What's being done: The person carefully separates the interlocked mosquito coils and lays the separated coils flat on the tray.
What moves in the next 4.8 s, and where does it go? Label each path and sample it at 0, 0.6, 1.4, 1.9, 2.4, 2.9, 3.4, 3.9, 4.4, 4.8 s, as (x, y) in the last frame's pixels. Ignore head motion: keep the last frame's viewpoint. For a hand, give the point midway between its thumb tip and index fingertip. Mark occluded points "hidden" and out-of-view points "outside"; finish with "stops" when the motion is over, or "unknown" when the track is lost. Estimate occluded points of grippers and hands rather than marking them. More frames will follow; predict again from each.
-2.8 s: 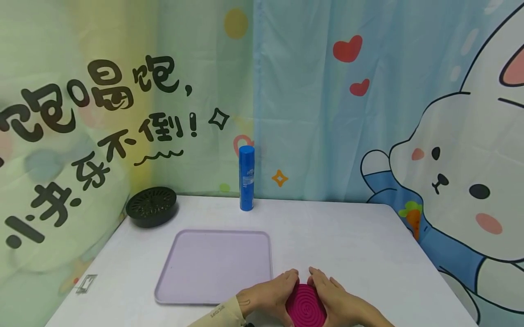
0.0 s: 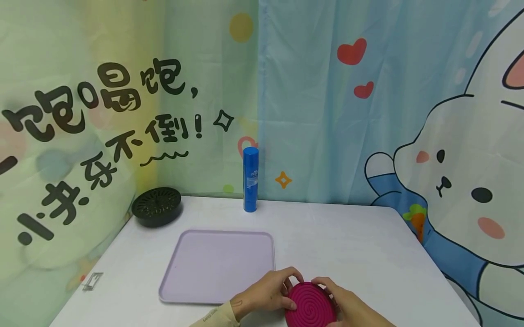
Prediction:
magenta spiral mosquito coil: (309, 306) (310, 303) (306, 274) (306, 256) (301, 249) (299, 248) (299, 247) (298, 246) (298, 243) (297, 242)
magenta spiral mosquito coil: (310, 306) (311, 303) (307, 274) (307, 256) (302, 249) (300, 248) stops
left hand: (305, 291) (305, 285) (296, 255) (292, 250) (289, 244) (287, 242) (285, 240) stops
right hand: (317, 299) (322, 287) (326, 263) (326, 250) (324, 245) stops

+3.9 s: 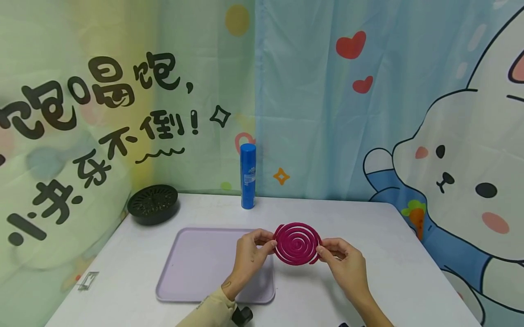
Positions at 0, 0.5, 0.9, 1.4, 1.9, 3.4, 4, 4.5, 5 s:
magenta spiral mosquito coil: (296, 243) (296, 241) (295, 239) (295, 238) (295, 238) (295, 242) (292, 245) (291, 249) (291, 254)
magenta spiral mosquito coil: (298, 244) (298, 243) (299, 242) (299, 242) (300, 243) (304, 248) (305, 249) (304, 251) (304, 254)

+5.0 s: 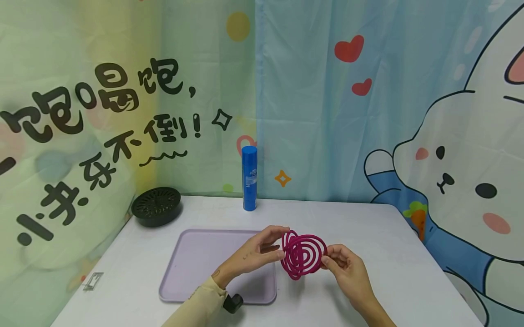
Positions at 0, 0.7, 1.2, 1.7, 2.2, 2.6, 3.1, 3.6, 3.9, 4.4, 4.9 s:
magenta spiral mosquito coil: (292, 254) (291, 258) (290, 259) (287, 262) (287, 263) (285, 262) (284, 261) stops
left hand: (293, 238) (293, 239) (291, 237) (287, 240) (285, 241) (284, 241) stops

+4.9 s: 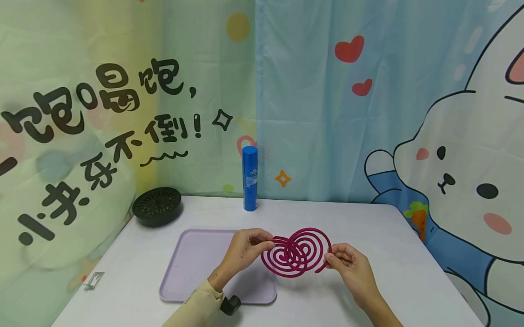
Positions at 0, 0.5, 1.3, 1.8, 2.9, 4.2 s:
magenta spiral mosquito coil: (284, 257) (283, 254) (281, 253) (278, 252) (274, 252) (257, 251)
magenta spiral mosquito coil: (309, 250) (311, 247) (312, 245) (317, 243) (320, 239) (311, 242)
left hand: (281, 239) (279, 239) (277, 238) (274, 237) (269, 238) (252, 239)
right hand: (331, 249) (332, 247) (333, 246) (338, 244) (342, 240) (333, 242)

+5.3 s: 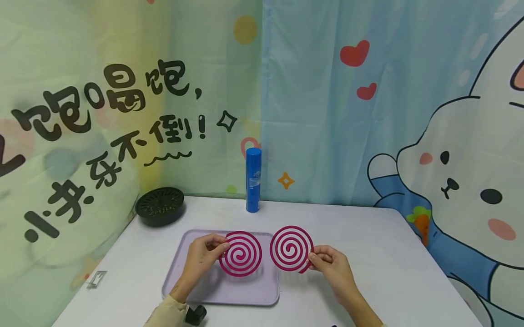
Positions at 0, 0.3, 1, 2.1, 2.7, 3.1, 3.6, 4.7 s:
magenta spiral mosquito coil: (240, 253) (235, 255) (223, 256) (216, 263) (213, 265) stops
magenta spiral mosquito coil: (292, 249) (285, 251) (273, 256) (264, 263) (260, 265) (259, 266) (258, 267) (255, 269)
left hand: (237, 241) (232, 242) (221, 243) (214, 250) (211, 250) (208, 251) (205, 253) (231, 268)
right hand: (315, 248) (308, 250) (296, 254) (288, 260) (284, 260) (282, 262) (282, 262) (277, 262)

